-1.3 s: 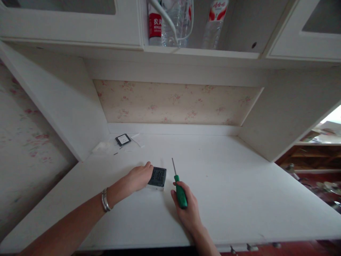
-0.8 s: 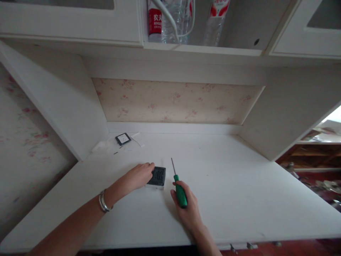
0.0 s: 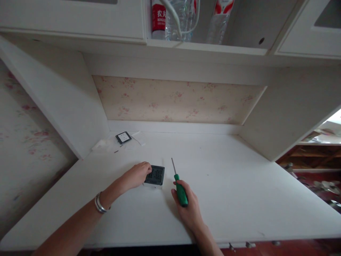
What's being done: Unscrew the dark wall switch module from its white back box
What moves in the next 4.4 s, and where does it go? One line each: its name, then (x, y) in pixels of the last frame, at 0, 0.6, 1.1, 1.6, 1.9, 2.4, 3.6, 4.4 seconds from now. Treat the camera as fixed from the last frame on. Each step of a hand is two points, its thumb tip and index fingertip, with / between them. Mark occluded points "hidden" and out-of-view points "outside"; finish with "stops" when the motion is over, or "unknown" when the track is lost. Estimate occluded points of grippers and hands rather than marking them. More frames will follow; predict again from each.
green-handled screwdriver: (179, 186) (179, 185) (179, 185) (178, 184) (180, 184) (185, 163) (157, 156) (158, 156)
small metal screw: hidden hidden (144, 161) (139, 150) (138, 150) (135, 150) stops
left hand: (150, 170)/(151, 174) (152, 169)/(151, 171) (146, 160)/(145, 159) (140, 151)/(141, 149) (140, 154)/(140, 150) (152, 184)/(153, 163) (154, 186)/(154, 167) (154, 187)/(154, 168)
right hand: (175, 193)/(176, 183) (174, 192)/(176, 183) (174, 192)/(176, 183) (174, 191)/(177, 182) (176, 191)/(178, 181) (185, 155)/(188, 149) (158, 144)/(155, 149) (158, 153)/(158, 150)

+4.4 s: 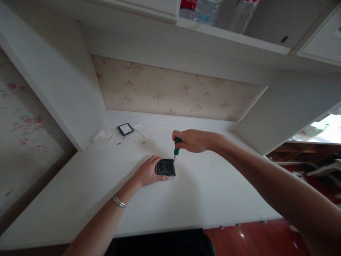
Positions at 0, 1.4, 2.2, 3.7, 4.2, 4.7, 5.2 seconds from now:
right hand: (177, 146)/(175, 143) (176, 150)/(169, 146) (175, 151)/(168, 145) (168, 144)/(174, 144) (174, 151)/(168, 151) (170, 149)/(174, 144) (177, 152)/(171, 148)

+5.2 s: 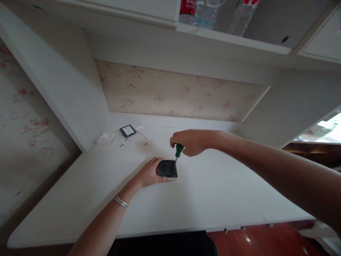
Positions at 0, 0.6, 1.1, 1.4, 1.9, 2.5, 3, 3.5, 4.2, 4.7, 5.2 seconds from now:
green-handled screwdriver: (178, 152) (178, 152) (178, 151) (176, 152) (178, 154) (178, 155) (179, 155) (180, 154) (177, 155) (185, 149) (193, 152)
right hand: (179, 153)/(172, 149) (179, 153)/(172, 149) (175, 147)/(174, 146) (174, 148)/(174, 146) (179, 158)/(171, 152) (179, 158)/(173, 154) (177, 150)/(172, 149) (180, 149)/(171, 145) (177, 154)/(174, 156) (192, 149)/(184, 151) (196, 155)/(195, 150)

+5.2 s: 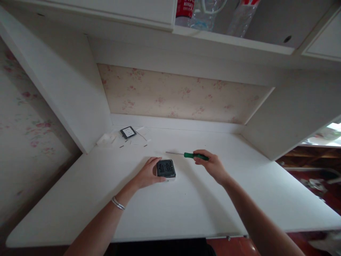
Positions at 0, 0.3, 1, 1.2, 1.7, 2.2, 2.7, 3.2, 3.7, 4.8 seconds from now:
green-handled screwdriver: (191, 155) (190, 154) (189, 158) (189, 159) (190, 164) (191, 172) (191, 170) (185, 161) (164, 143) (167, 141)
dark wall switch module: (166, 169) (167, 167) (167, 168) (166, 168) (167, 165) (172, 169) (172, 171) (170, 168) (154, 154) (144, 152)
small metal screw: hidden hidden hidden hidden hidden hidden hidden hidden (158, 149) (146, 144)
left hand: (164, 179)/(162, 158) (164, 179)/(162, 157) (165, 180)/(163, 158) (165, 180)/(162, 157) (165, 175)/(161, 155) (169, 182)/(167, 159) (169, 184)/(169, 161) (167, 181)/(166, 159) (155, 163)/(148, 147) (145, 160)/(141, 149)
right hand: (195, 159)/(193, 153) (195, 159)/(194, 155) (192, 162)/(192, 157) (192, 164)/(193, 158) (190, 166)/(189, 163) (184, 168)/(186, 171) (181, 172)/(180, 163) (176, 167)/(177, 166) (160, 148)/(159, 148) (160, 145)/(162, 145)

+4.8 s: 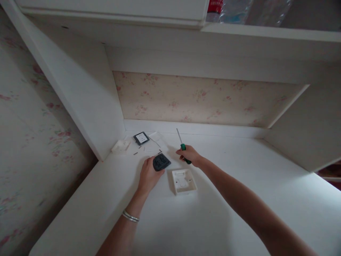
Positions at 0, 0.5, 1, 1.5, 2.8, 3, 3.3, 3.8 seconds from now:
green-handled screwdriver: (184, 149) (204, 177) (203, 160) (186, 146) (191, 159) (190, 172) (173, 183) (126, 183)
dark wall switch module: (161, 162) (178, 151) (173, 136) (170, 135) stops
white back box: (183, 181) (185, 182) (191, 165) (177, 150) (172, 144) stops
left hand: (162, 170)/(157, 158) (176, 158)/(173, 151) (170, 140)/(171, 138) (163, 162)/(163, 159) (161, 161)/(161, 157) (169, 170)/(171, 173) (166, 176)/(164, 172) (130, 185)/(132, 175)
right hand: (177, 153)/(179, 154) (194, 179)/(198, 184) (201, 165)/(200, 167) (185, 151)/(184, 151) (187, 158)/(186, 159) (187, 170)/(187, 162) (171, 181)/(167, 178) (173, 191)/(168, 190)

